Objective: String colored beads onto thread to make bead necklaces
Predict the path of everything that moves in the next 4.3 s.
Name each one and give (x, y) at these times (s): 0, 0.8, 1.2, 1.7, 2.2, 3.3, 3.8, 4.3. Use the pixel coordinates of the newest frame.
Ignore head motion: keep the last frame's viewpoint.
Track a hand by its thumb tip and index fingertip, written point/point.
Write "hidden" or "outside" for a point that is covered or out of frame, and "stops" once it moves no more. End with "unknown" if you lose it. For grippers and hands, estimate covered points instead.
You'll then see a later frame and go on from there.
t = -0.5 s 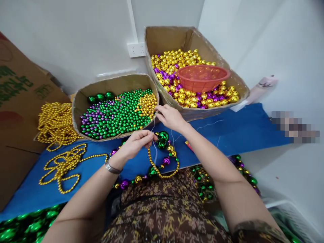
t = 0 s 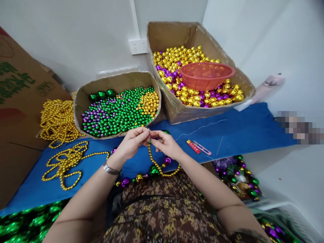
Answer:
pink thread snips: (202, 148) (202, 148) (202, 148) (202, 148) (202, 148) (201, 144) (172, 142) (199, 134)
left hand: (151, 132)/(152, 136) (150, 132)/(154, 135) (145, 133)/(145, 138) (143, 133)/(142, 141) (154, 135)/(158, 135) (160, 141)/(158, 132) (165, 149)/(164, 132) (161, 146)/(160, 129)
right hand: (149, 142)/(148, 136) (153, 139)/(156, 141) (175, 124)/(173, 131) (174, 128)/(176, 134) (154, 129)/(155, 135) (203, 144)/(198, 141) (172, 141)/(169, 142) (197, 135)/(196, 133)

